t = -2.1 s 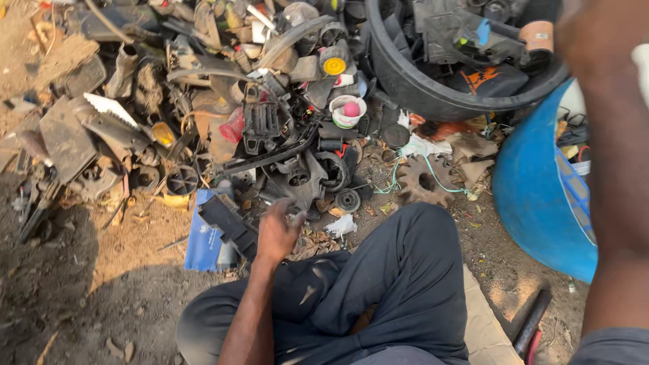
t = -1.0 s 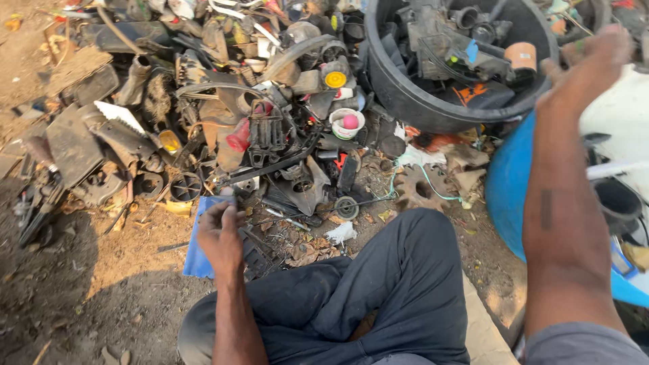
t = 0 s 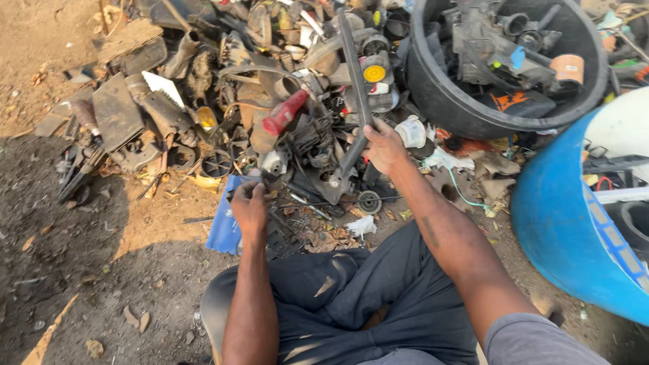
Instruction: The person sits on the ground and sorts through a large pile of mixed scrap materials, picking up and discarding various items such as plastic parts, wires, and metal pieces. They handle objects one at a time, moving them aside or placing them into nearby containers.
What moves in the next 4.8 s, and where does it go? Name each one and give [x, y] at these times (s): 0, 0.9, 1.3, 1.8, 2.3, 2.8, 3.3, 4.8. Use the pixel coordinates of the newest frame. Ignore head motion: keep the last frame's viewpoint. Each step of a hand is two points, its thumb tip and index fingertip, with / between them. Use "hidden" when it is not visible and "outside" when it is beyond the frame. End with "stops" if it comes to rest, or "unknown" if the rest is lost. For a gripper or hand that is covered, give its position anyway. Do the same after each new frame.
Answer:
long bent black plastic bar: [358, 89] [477, 114] [376, 134] [394, 141] [492, 15] hidden hidden hidden
ribbed black plastic housing: [312, 137] [312, 137] [312, 137] [312, 137] [312, 137] [293, 142] hidden [485, 46]
flat black rectangular plastic cover: [276, 235] [276, 235] [276, 235] [276, 235] [276, 235] [276, 235] [256, 233] [442, 39]
left hand: [261, 180]/[259, 179] [282, 191]/[277, 185] [325, 202]/[318, 185] [335, 207]/[328, 193] [275, 183]/[272, 179] [270, 189]/[260, 184] [238, 195]/[213, 194] [250, 118]/[249, 127]
right hand: [363, 125]/[358, 119] [436, 159]/[445, 149] [360, 161]/[355, 145] [360, 156]/[355, 145] [486, 31]/[476, 33] [307, 138]/[309, 123] [350, 163]/[348, 151] [299, 195]/[309, 142]

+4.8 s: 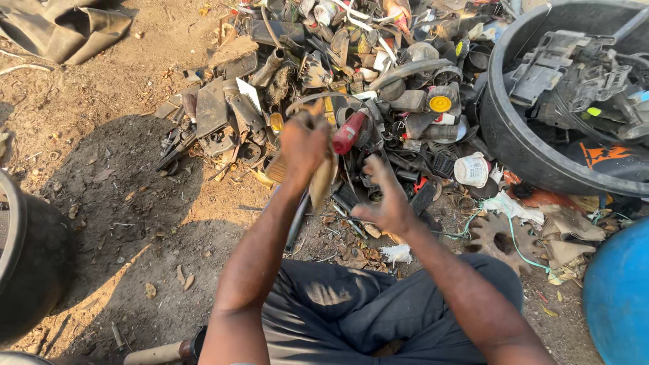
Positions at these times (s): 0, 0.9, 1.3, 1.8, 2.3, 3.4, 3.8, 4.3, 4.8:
large curved dark plastic panel: [383, 191] [383, 191] [379, 161] [432, 128] [329, 179] outside hidden hidden hidden
small dark broken plastic fairing: hidden [336, 165] [336, 165] [336, 165] [336, 165] [336, 165] [336, 165] [324, 179] [296, 190]
left hand: [327, 122]/[324, 130] [316, 189]/[320, 189] [328, 187]/[331, 187] [350, 185]/[356, 188] [319, 195]/[325, 189] outside [106, 347]/[109, 333] [301, 204]/[290, 199] [301, 199]/[296, 195]
right hand: [355, 201]/[377, 153] [480, 159]/[493, 136] [404, 185]/[403, 182] [522, 124]/[520, 115] [364, 275]/[363, 259] [407, 202]/[411, 187] [409, 173]/[411, 163] [333, 166]/[339, 162] [306, 218]/[308, 207]

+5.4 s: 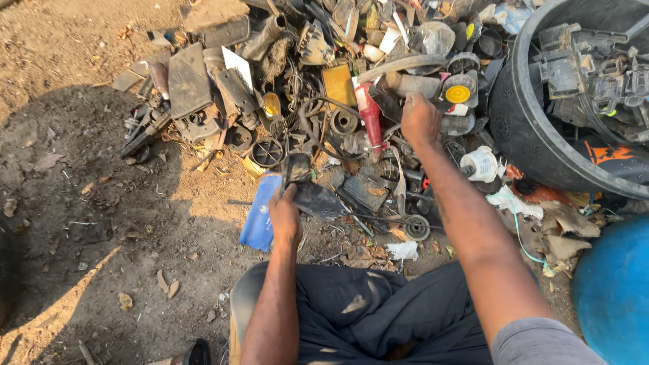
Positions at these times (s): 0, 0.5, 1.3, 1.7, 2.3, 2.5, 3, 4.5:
small dark broken plastic fairing: [309, 193] [323, 200] [283, 188] [283, 181] hidden hidden hidden hidden
grey triangular plastic sheet: hidden hidden [415, 111] [420, 139] [415, 113] [412, 117] [415, 117] [560, 81]
left hand: [295, 184]/[302, 179] [317, 205]/[320, 194] [278, 187]/[282, 187] [274, 174]/[278, 174] [7, 349]/[15, 342] [24, 343]/[27, 341] [124, 276]/[110, 260] [306, 171]/[305, 164]
right hand: [396, 94]/[401, 90] [382, 88]/[384, 82] [393, 128]/[396, 126] [448, 172]/[453, 166] [452, 147]/[454, 135] [447, 143]/[445, 136] [450, 156]/[447, 146] [539, 121]/[539, 116]

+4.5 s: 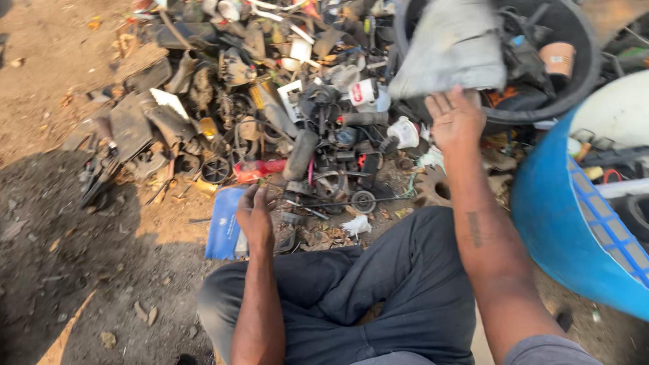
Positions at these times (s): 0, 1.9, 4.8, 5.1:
grey triangular plastic sheet: [451, 53] hidden hidden [488, 60]
black tablet case: [129, 129] [129, 129] [131, 186] [132, 173]
brown cardboard piece: [140, 63] [148, 108] hidden [194, 236]
left hand: [262, 186]/[261, 181] [196, 130]/[187, 124] [166, 189]/[118, 186] [168, 170]/[120, 163]
right hand: [446, 90]/[447, 86] [285, 79]/[296, 71] unknown

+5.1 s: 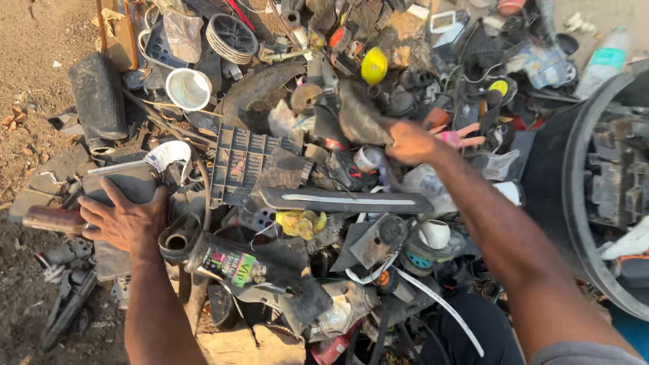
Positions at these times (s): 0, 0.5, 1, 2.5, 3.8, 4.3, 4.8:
black tablet case: [120, 203] [148, 247] [329, 314] [460, 296] hidden hidden hidden
curved black rubber strip: hidden hidden hidden [318, 329] [320, 284] outside [348, 305]
dusty toy tire: [362, 117] [349, 131] [368, 114] stops
left hand: [166, 189]/[96, 173] [207, 248]/[87, 213] [288, 280]/[292, 247] [387, 333]/[374, 304] [322, 293]/[306, 285] outside outside
right hand: [387, 147]/[367, 116] [351, 179]/[346, 162] [367, 260]/[366, 224] [471, 272]/[470, 271] [487, 229]/[486, 206] [378, 290]/[402, 252] [401, 290]/[405, 261]

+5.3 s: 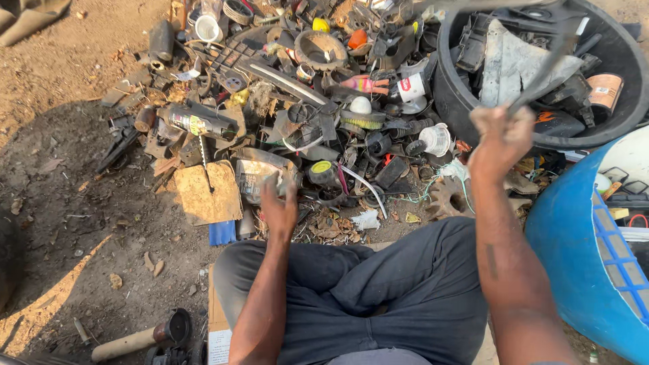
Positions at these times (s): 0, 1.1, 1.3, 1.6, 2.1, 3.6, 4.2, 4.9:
blue document wallet: [223, 233] [223, 233] [223, 233] [223, 233] [223, 233] [227, 204] [338, 178] [329, 209]
black oil bottle with label: [262, 175] [264, 177] [269, 170] [121, 279] hidden hidden hidden hidden
left hand: [296, 182]/[277, 168] [301, 181]/[288, 161] [284, 177]/[268, 164] [62, 332]/[53, 317] [148, 250]/[145, 243] [242, 203]/[218, 207] [327, 194]/[319, 185] [262, 166]/[268, 160]
right hand: [498, 104]/[502, 101] [461, 106]/[490, 95] [362, 178]/[370, 153] [355, 180]/[353, 155] [364, 157]/[361, 145] [341, 212]/[334, 189] [345, 186]/[347, 163] [355, 209]/[348, 201]

